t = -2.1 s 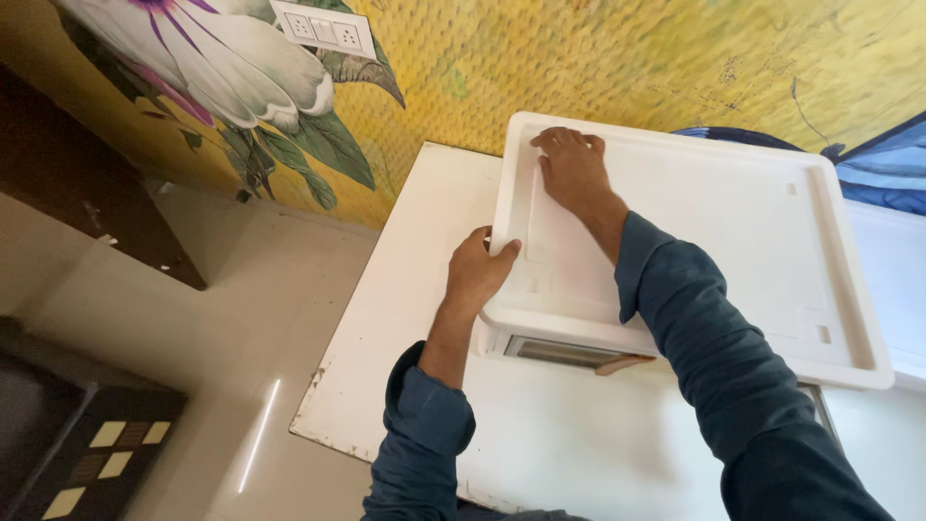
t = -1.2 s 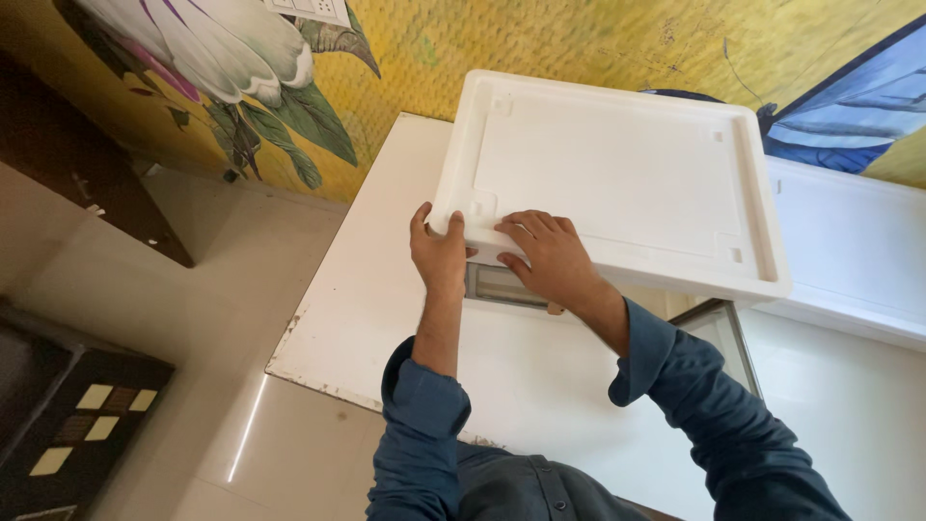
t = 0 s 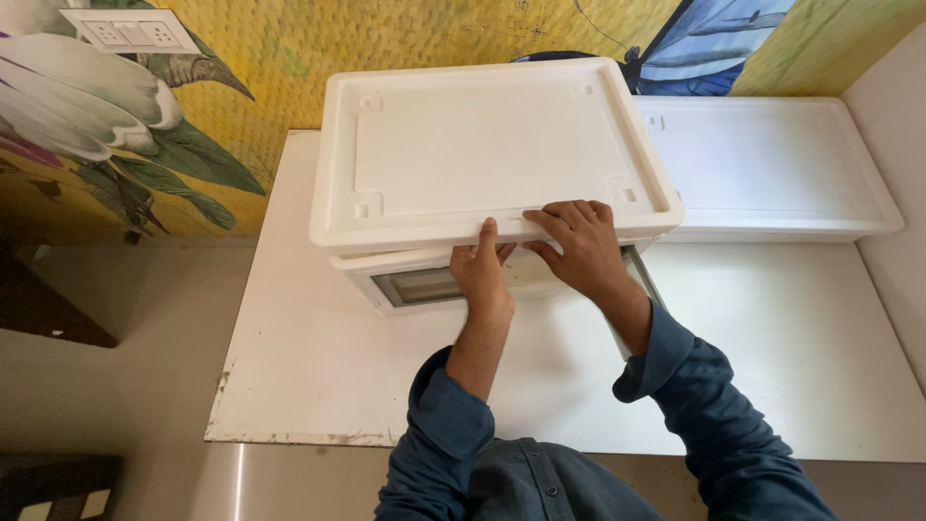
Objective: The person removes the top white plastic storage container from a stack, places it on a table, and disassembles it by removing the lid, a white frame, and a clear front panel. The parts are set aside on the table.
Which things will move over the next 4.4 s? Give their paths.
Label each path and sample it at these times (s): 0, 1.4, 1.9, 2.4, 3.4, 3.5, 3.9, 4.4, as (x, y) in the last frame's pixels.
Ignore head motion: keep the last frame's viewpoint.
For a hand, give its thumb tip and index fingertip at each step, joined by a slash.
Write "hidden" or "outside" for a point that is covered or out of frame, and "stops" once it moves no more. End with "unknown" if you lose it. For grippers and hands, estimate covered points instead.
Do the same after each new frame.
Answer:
white plastic lid: (485, 152) (495, 146) (503, 150) (502, 152) (501, 138) (500, 136) (503, 131) (482, 127)
left hand: (488, 221)/(487, 216) (592, 233)/(572, 220) (598, 229)/(584, 216) (572, 208)/(568, 209) (513, 202)/(496, 198) (511, 200)/(503, 197) (506, 198)/(491, 188) (509, 191)/(481, 175)
right hand: (529, 244)/(532, 214) (629, 231)/(635, 203) (634, 224)/(638, 193) (651, 193)/(664, 170) (671, 162)/(650, 165) (668, 162)/(648, 165) (673, 148)/(652, 151) (665, 167)/(644, 174)

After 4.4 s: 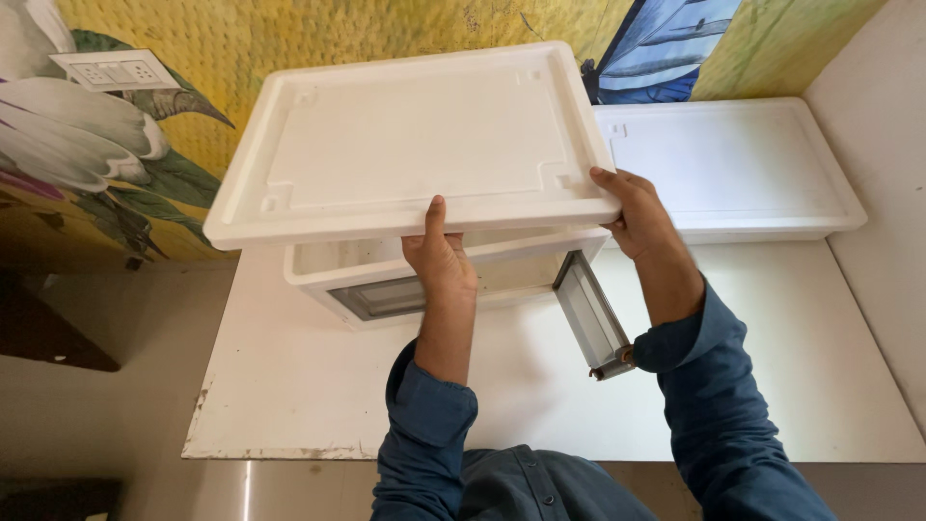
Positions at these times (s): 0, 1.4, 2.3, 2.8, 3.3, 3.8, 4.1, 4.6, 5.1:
white plastic lid: (417, 140) (666, 182) outside (919, 449) (843, 418) (828, 392) (830, 392) (830, 393) (822, 390)
left hand: (440, 200)/(418, 187) (629, 252)/(599, 228) (866, 447)/(824, 375) (855, 497)/(829, 432) (776, 445)/(766, 402) (759, 415)/(749, 382) (762, 421)/(749, 391) (768, 433)/(745, 409) (805, 401)/(799, 386)
right hand: (602, 169)/(589, 177) (809, 334)/(797, 310) outside outside outside outside outside outside (892, 516)/outside

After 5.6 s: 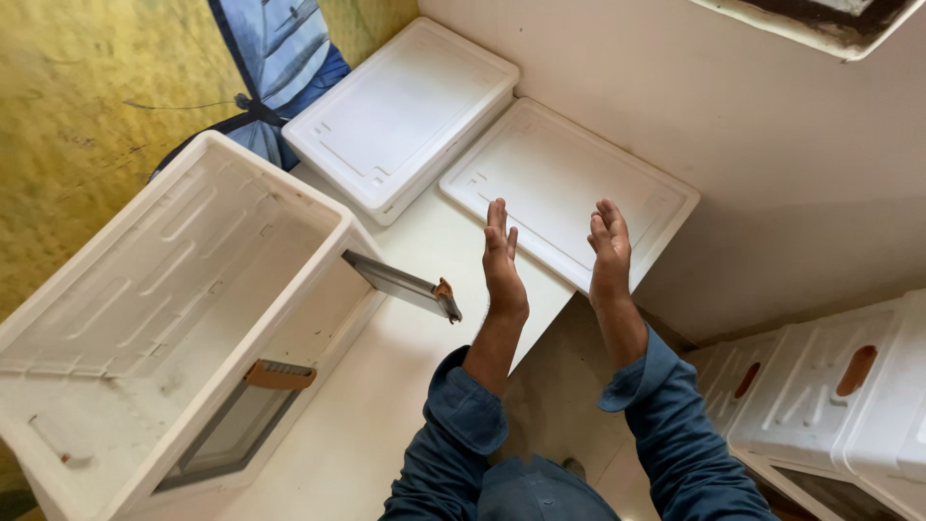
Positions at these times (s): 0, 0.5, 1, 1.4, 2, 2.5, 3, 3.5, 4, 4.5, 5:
white storage container with clear doors: (181, 318) (181, 318) (181, 318) (181, 318) (218, 279) (220, 280) (219, 283) (235, 275) (243, 272) (249, 265) (238, 274)
left hand: (486, 228)/(494, 199) (328, 288)/(338, 230) (163, 392)/(176, 329) (114, 413)/(114, 368) (221, 377)/(202, 368) (217, 380)/(212, 367) (193, 419)/(179, 414) (129, 512)/outside (153, 511)/outside (155, 510)/outside (137, 519)/outside
right hand: (598, 219)/(607, 201) (471, 232)/(476, 199) (312, 288)/(313, 246) (213, 352)/(203, 319) (222, 373)/(210, 357) (221, 372)/(212, 361) (204, 399)/(202, 381) (128, 509)/(129, 483) outside outside/(125, 517) outside

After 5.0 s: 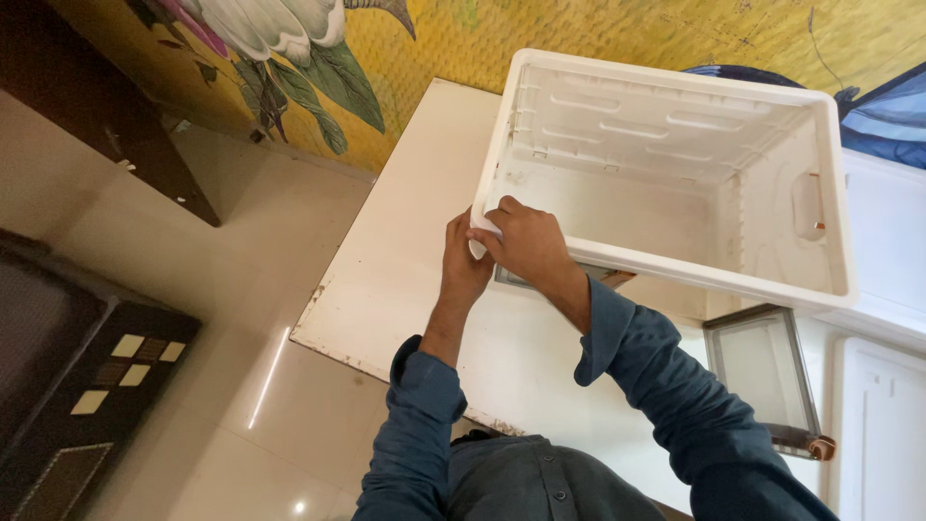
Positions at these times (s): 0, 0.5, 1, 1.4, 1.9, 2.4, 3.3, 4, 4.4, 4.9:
left hand: (494, 245)/(482, 204) (503, 247)/(468, 198) (533, 240)/(524, 195) (678, 263)/(688, 240) (805, 294)/(806, 265) (807, 292)/(794, 270) (822, 282)/(799, 270) (738, 277)/(731, 257) (612, 192)/(609, 183) (485, 112)/(491, 95)
right hand: (472, 234)/(489, 221) (486, 230)/(497, 214) (584, 247)/(596, 233) (694, 267)/(700, 249) (833, 295)/(845, 267) (848, 297)/(863, 277) (840, 289)/(871, 271) (818, 295)/(845, 270) (720, 236)/(735, 209) (560, 147)/(567, 110)

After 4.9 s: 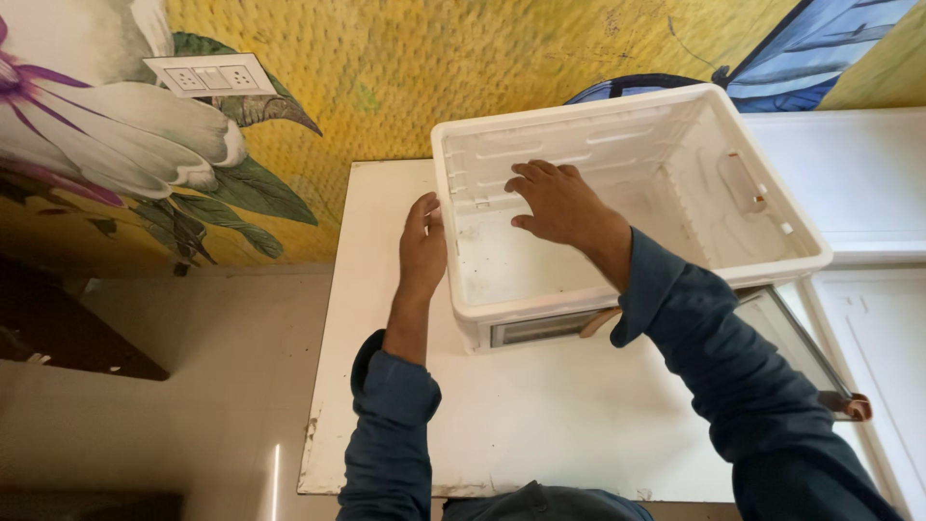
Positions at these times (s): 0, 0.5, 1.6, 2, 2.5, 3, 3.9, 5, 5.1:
white storage container with clear doors: (608, 210) (621, 210) (619, 204) (617, 208) (614, 208) (619, 214) (621, 208) (602, 223) (595, 225)
left hand: (436, 213)/(434, 194) (470, 185)/(435, 161) (468, 191)/(435, 161) (464, 202)/(440, 165) (460, 203)/(431, 170) (460, 213)/(434, 162) (463, 211)/(436, 161) (468, 212)/(446, 167) (486, 206)/(461, 163)
right hand: (519, 224)/(512, 188) (465, 158)/(449, 119) (448, 137)/(442, 129) (448, 135)/(436, 123) (492, 133)/(483, 114) (530, 130)/(528, 116) (539, 124)/(537, 108) (673, 126)/(669, 95) (676, 124)/(673, 93)

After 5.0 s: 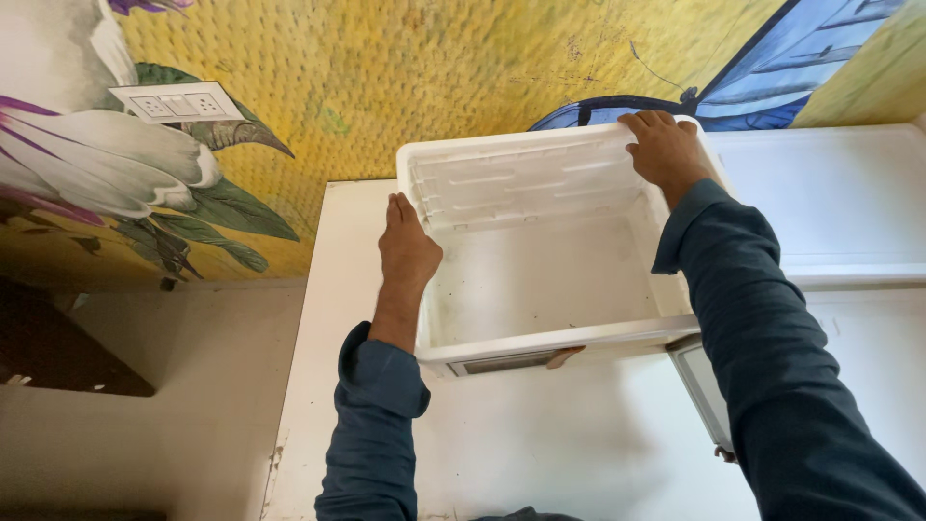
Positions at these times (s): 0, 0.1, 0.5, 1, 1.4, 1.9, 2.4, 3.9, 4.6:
white storage container with clear doors: (557, 246) (555, 246) (557, 243) (559, 252) (557, 251) (566, 252) (564, 251) (574, 238) (574, 238)
left hand: (420, 238)/(398, 193) (438, 232)/(412, 189) (519, 203)/(489, 164) (601, 172)/(570, 157) (637, 171)/(605, 150) (656, 174)/(637, 138) (662, 172)/(654, 126) (658, 235)/(631, 187) (573, 305)/(542, 260)
right hand: (627, 149)/(622, 118) (630, 147)/(626, 117) (631, 144)/(629, 119) (638, 139)/(636, 123) (645, 138)/(640, 124) (685, 128)/(682, 117) (686, 127)/(687, 114) (719, 194)/(737, 162) (618, 355)/(610, 326)

